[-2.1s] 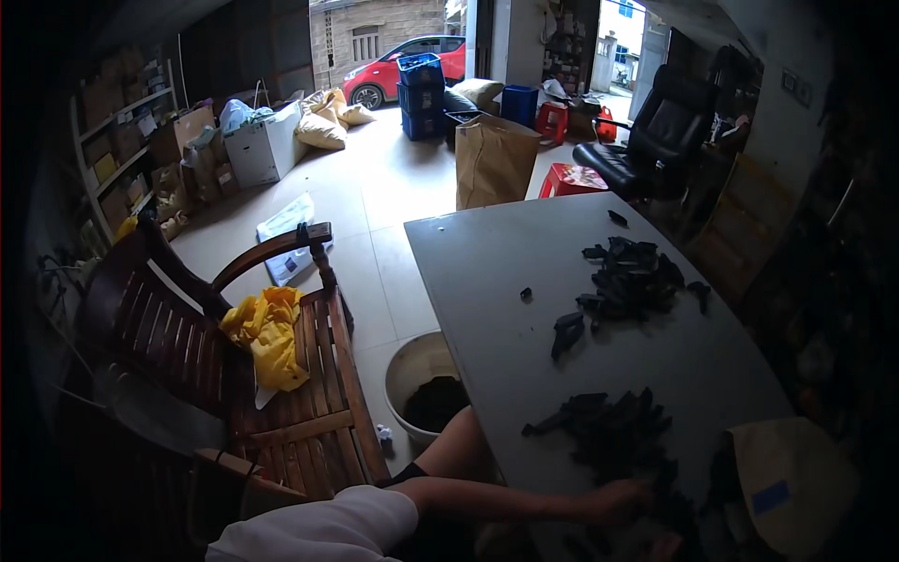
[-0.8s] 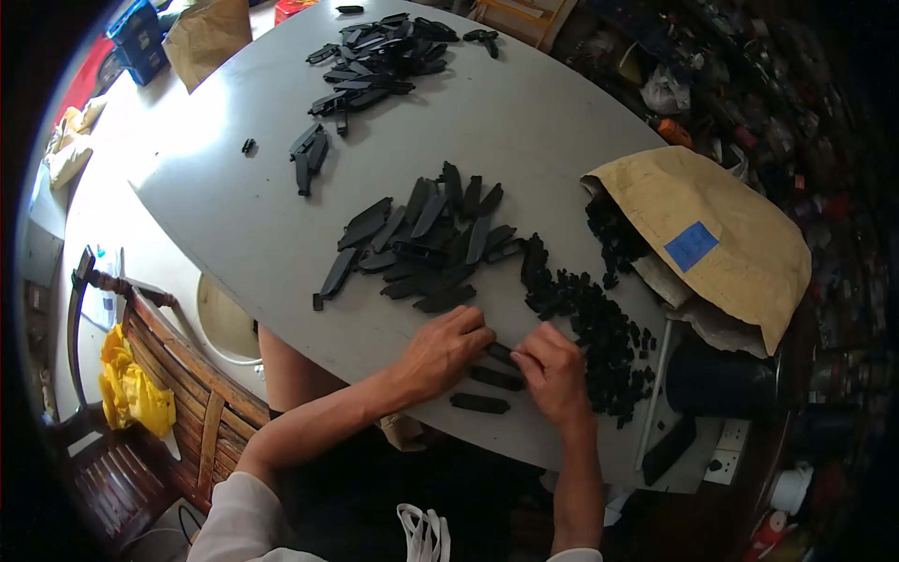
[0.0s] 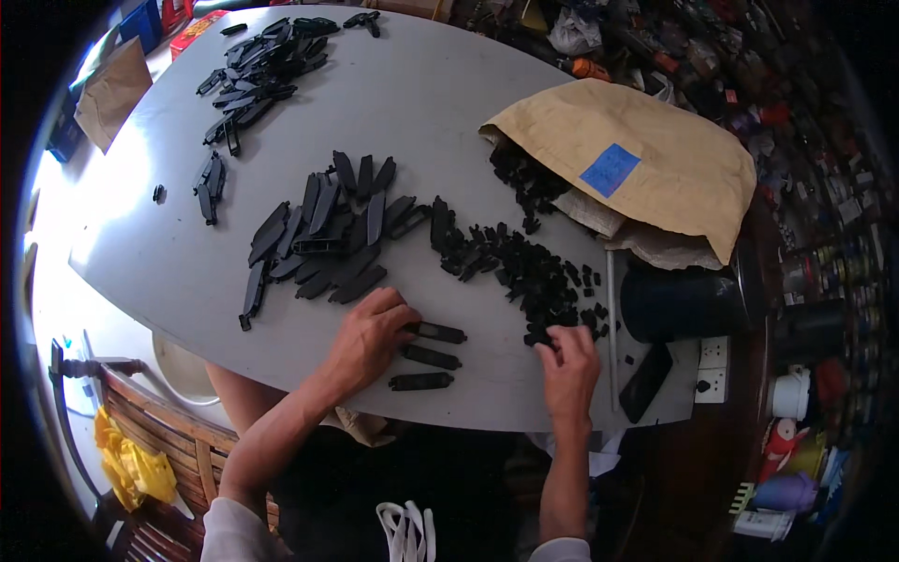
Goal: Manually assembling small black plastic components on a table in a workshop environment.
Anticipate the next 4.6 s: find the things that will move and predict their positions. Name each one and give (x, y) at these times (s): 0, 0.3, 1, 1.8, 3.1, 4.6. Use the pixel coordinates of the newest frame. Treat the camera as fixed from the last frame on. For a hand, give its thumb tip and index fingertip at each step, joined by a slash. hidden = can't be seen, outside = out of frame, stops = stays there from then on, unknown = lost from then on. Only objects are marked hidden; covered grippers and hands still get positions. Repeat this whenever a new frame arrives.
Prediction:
long black plastic housing: (437, 332) (436, 331) (435, 331) (437, 331) (419, 326) (446, 347)
long black plastic housing: (358, 284) (358, 284) (358, 284) (358, 284) (358, 284) (417, 302)
small black plastic clip: hidden (529, 325) (526, 304) (510, 307) (429, 324) hidden
left hand: (407, 338)/(416, 317) (407, 338)/(417, 317) (411, 337)/(418, 317) (413, 339)/(419, 318) (415, 338)/(419, 318) (409, 308)/(412, 284)
right hand: (546, 346)/(551, 334) (537, 325)/(537, 325) (531, 306)/(533, 305) (507, 312)/(505, 303) (437, 321)/(450, 313) (474, 294)/(470, 276)

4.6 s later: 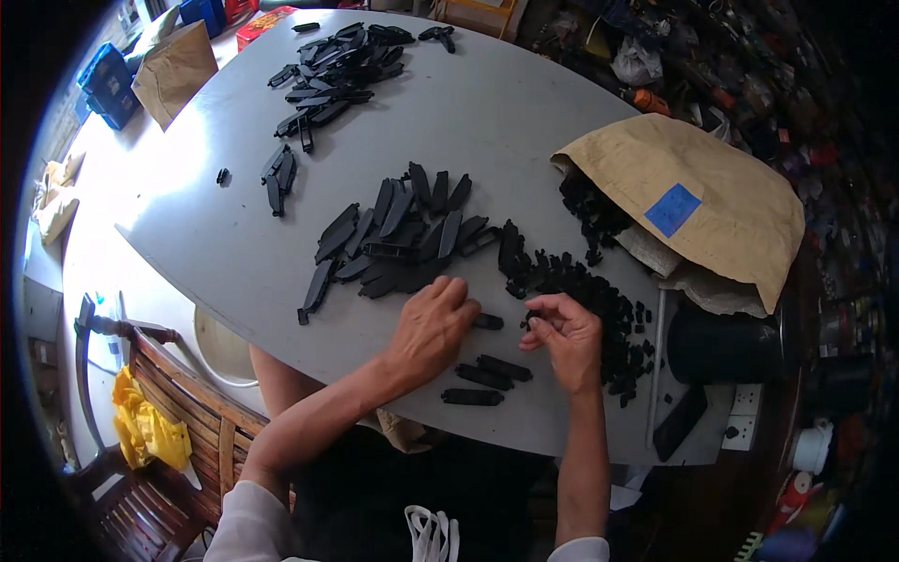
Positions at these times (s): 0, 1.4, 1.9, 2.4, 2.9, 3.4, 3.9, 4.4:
long black plastic housing: (478, 320) (479, 323) (478, 330) (488, 332) (494, 333) (482, 322) (477, 319) (480, 329)
small black plastic clip: (531, 318) (493, 326) hidden hidden hidden hidden hidden hidden
small black plastic clip: hidden hidden hidden (577, 343) (554, 315) (491, 319) (493, 318) (486, 328)
left hand: (467, 325)/(473, 302) (464, 331)/(468, 315) (466, 340)/(471, 327) (466, 339)/(477, 315) (468, 338)/(474, 320) (475, 331)/(477, 314) (477, 328)/(479, 311) (475, 340)/(479, 320)
right hand: (532, 320)/(529, 301) (497, 328)/(501, 323) (497, 334)/(495, 332) (583, 350)/(588, 348) (557, 319)/(558, 319) (495, 316)/(498, 320) (497, 315)/(497, 312) (490, 326)/(490, 325)

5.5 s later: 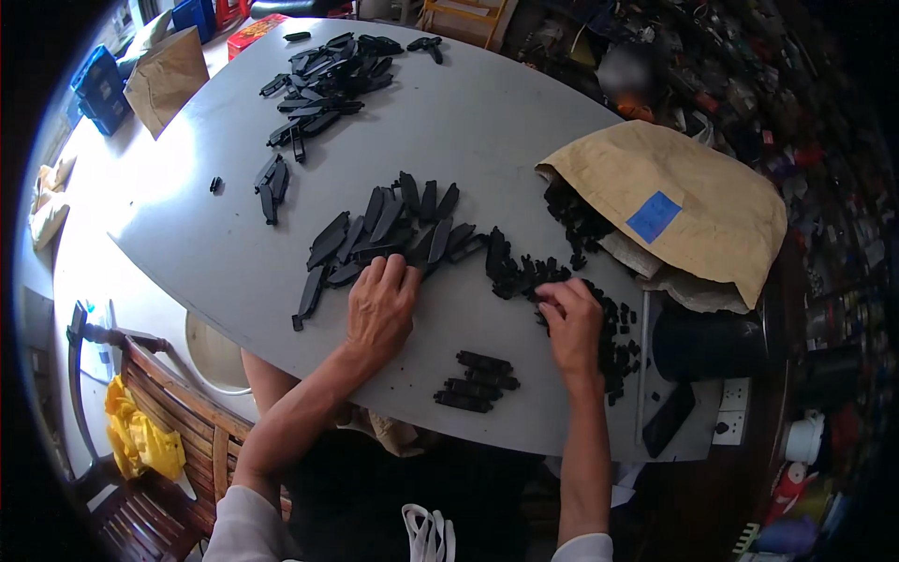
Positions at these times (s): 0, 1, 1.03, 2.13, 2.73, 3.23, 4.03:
long black plastic housing: (402, 271) (482, 315) (481, 315) (477, 318) (483, 330) (471, 319) (485, 325)
small black plastic clip: (538, 296) (519, 311) (518, 310) (488, 321) hidden hidden hidden
left hand: (405, 289)/(408, 278) (477, 322)/(483, 306) (476, 322)/(482, 306) (456, 323)/(461, 306) (463, 330)/(462, 319) (459, 329)/(463, 315) (458, 332)/(467, 312)
right hand: (540, 306)/(540, 292) (523, 318)/(528, 303) (524, 319)/(527, 305) (492, 324)/(492, 311) (501, 327)/(507, 328) (485, 323)/(479, 315) (572, 349)/(575, 345)

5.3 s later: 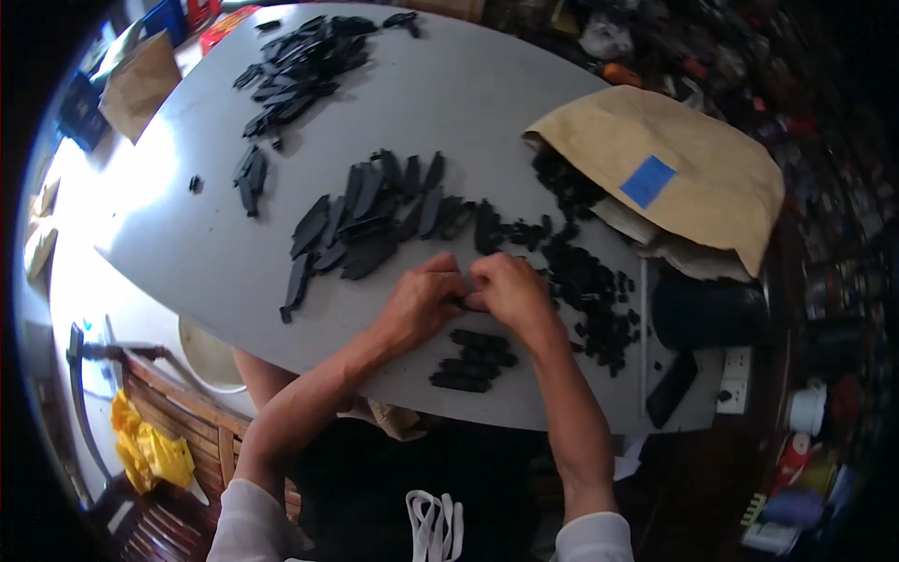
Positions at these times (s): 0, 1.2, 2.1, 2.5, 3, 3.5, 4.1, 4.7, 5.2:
long black plastic housing: (462, 301) (474, 327) stops
long black plastic housing: (485, 228) (483, 220) (474, 264) (470, 290) (468, 290) (472, 292) stops
small black plastic clip: hidden (491, 258) (530, 291) (512, 292) (484, 287) hidden hidden hidden hidden
left hand: (454, 314)/(458, 296) (460, 231)/(482, 216) (479, 280)/(487, 258) (457, 298)/(463, 275) (456, 302)/(459, 281) (459, 302)/(459, 283) (458, 302)/(461, 284) (458, 303)/(461, 286) (459, 309)/(461, 291)
right hand: (471, 299)/(487, 290) (506, 276)/(509, 269) (529, 286)/(529, 273) (513, 277)/(512, 287) (486, 279)/(493, 286) (489, 283)/(500, 283) (489, 291)/(497, 284) (496, 284)/(500, 283) (500, 294)/(499, 294)

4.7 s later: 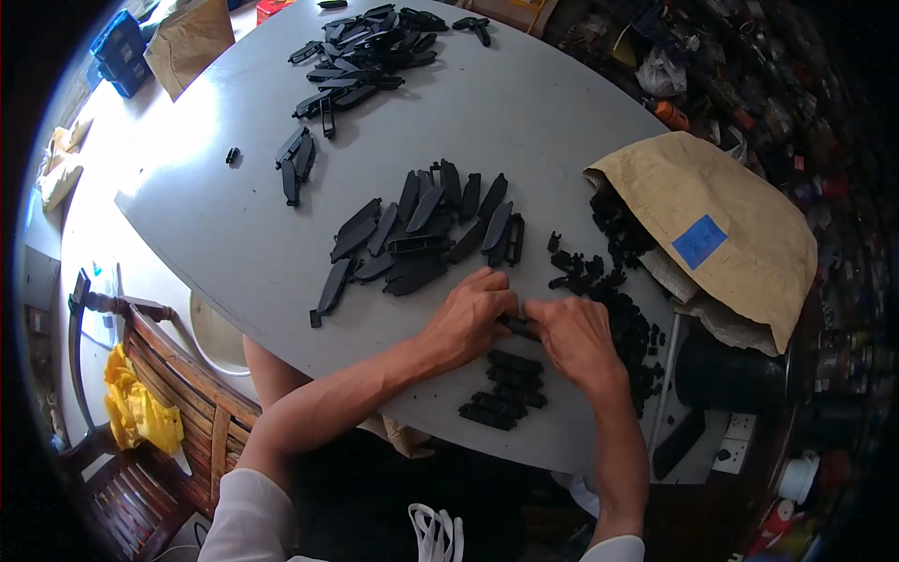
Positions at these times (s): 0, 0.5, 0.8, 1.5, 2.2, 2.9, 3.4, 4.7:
right hand: (541, 320)/(545, 319) (543, 331)/(543, 330) (590, 294)/(591, 287) (630, 408)/(638, 401) (610, 372)/(615, 372) (522, 322)/(526, 326) (525, 327)/(530, 331) (532, 324)/(532, 322)

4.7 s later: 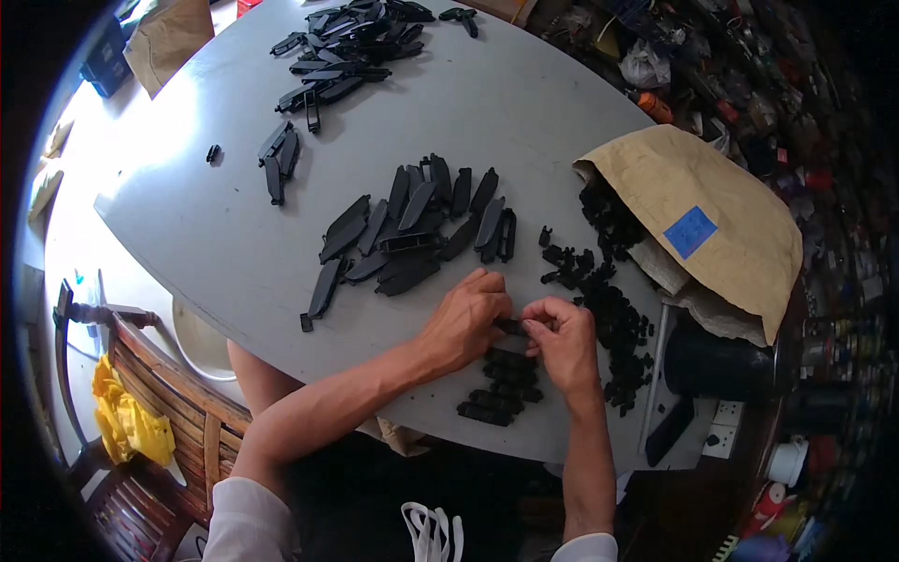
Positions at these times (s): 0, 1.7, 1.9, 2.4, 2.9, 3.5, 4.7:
long black plastic housing: (507, 235) (513, 218) (515, 225) (515, 303) (517, 302) (509, 294) (512, 292)
small black plastic clip: (545, 236) (564, 229) (570, 286) (538, 304) (546, 298) (523, 300) (535, 300)
left hand: (496, 333)/(498, 318) (493, 247)/(499, 242) (492, 240)/(507, 233) (491, 307)/(509, 288) (496, 311)/(509, 289) (494, 309)/(508, 285) (494, 302)/(507, 283)
right hand: (523, 319)/(524, 317) (568, 230)/(577, 223) (579, 281)/(571, 274) (543, 306)/(543, 301) (551, 296)/(549, 293) (522, 303)/(524, 295) (543, 302)/(545, 301)

